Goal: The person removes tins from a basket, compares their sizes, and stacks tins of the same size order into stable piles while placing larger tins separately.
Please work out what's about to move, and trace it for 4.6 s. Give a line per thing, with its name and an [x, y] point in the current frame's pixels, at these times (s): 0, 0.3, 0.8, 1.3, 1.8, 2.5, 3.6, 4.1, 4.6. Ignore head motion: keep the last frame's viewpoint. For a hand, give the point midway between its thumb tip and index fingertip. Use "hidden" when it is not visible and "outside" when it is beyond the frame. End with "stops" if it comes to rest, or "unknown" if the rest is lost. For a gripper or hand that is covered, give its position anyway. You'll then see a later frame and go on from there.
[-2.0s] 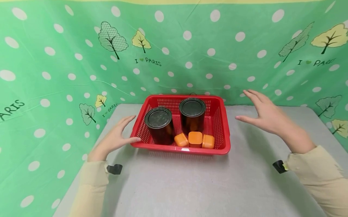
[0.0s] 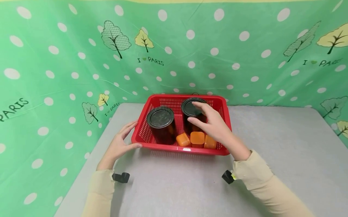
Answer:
large black cylindrical tin: [162, 125] [162, 125] [162, 125] [162, 125] [161, 125] [160, 122] [183, 118] [212, 112] [240, 107]
right hand: [189, 111] [180, 115] [170, 118] [165, 117] [161, 119] [162, 115] [191, 109] [225, 104] [256, 101]

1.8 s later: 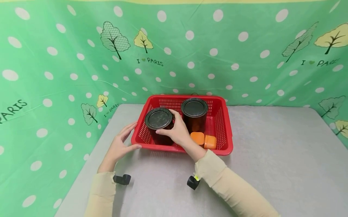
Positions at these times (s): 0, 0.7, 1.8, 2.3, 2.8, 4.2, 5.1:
large black cylindrical tin: [160, 126] [160, 122] [183, 118] [212, 112] [240, 107] [275, 106] [273, 113]
right hand: [161, 120] [162, 116] [191, 109] [225, 104] [256, 101] [291, 99] [286, 108]

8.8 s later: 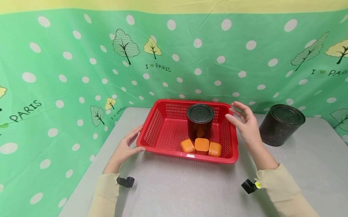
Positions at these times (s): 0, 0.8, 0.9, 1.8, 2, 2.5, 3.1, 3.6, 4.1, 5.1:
large black cylindrical tin: [200, 122] [200, 122] [200, 122] [200, 122] [200, 122] [200, 122] [200, 122] [205, 120] [209, 116] [248, 121]
right hand: [230, 108] [214, 109] [213, 110] [207, 114] [206, 115] [204, 116] [205, 116] [212, 112] [219, 108] [264, 118]

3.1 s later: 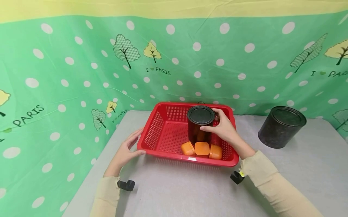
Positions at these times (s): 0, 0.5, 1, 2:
large black cylindrical tin: [200, 124] [205, 122] [209, 119] [248, 123]
right hand: [205, 118] [212, 114] [218, 110] [264, 120]

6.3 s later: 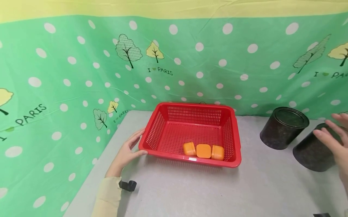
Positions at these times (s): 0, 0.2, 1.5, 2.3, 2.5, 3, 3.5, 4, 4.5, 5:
small orange square tin: [189, 149] [189, 149] [189, 149] [189, 149] [189, 149] [189, 150] [191, 150] [186, 145] [191, 141] [215, 136]
right hand: [327, 124] [309, 123] [216, 126] [185, 137] [184, 142] [186, 150] [189, 150] [184, 145] [187, 135] [214, 130]

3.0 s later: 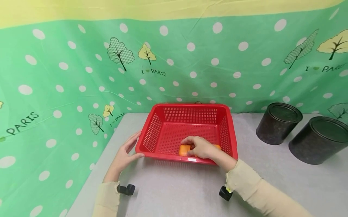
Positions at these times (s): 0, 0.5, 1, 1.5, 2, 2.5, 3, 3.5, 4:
small orange square tin: [185, 150] [187, 150] [182, 146] [187, 141] [210, 136] [242, 136] [261, 146] [261, 150] [263, 150]
right hand: [182, 150] [186, 151] [181, 146] [183, 135] [209, 129] [242, 131] [260, 141] [264, 145] [268, 139]

